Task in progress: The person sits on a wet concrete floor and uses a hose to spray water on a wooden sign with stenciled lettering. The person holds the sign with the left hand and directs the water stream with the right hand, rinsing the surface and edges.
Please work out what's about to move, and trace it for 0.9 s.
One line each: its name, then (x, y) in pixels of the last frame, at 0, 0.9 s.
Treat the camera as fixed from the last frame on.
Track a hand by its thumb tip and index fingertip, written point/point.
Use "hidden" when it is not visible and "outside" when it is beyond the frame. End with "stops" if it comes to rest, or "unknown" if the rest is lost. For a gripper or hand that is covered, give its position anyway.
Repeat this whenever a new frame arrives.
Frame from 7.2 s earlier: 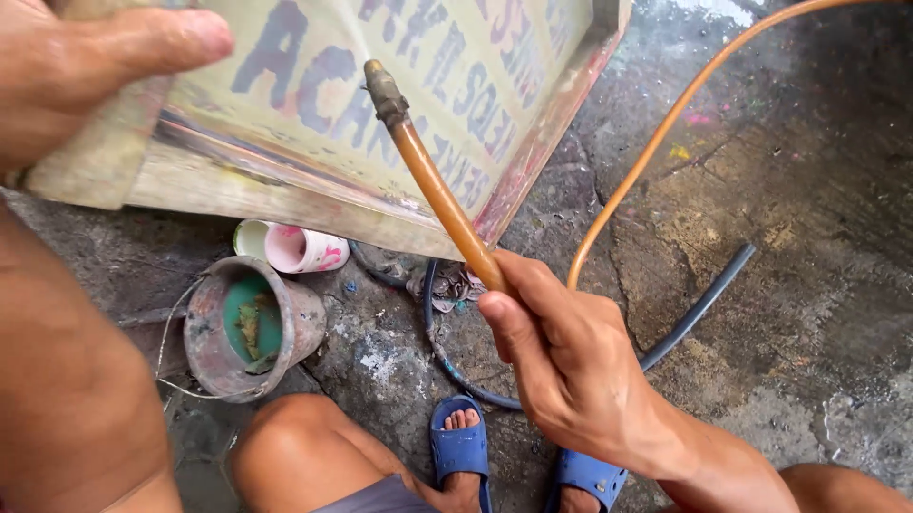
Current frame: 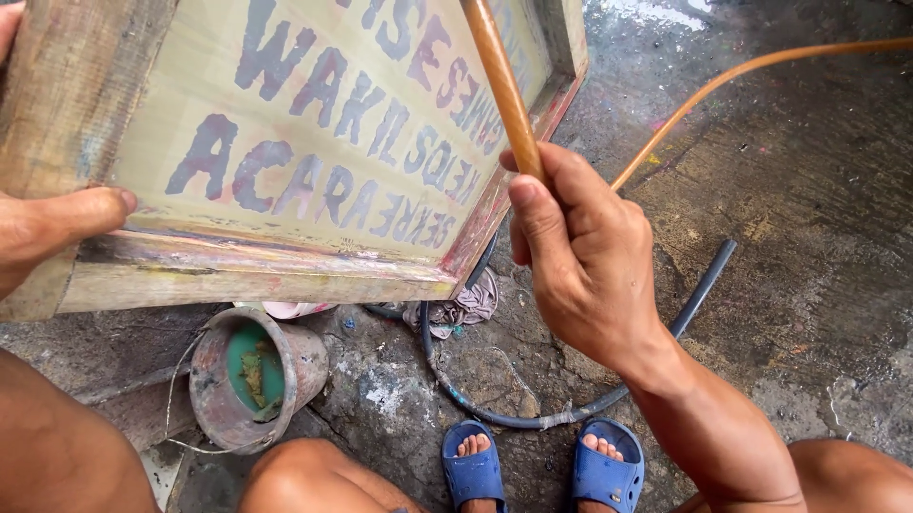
orange water hose with nozzle: (505, 93) (445, 57)
right hand: (523, 182)/(501, 160) (463, 134)/(447, 127)

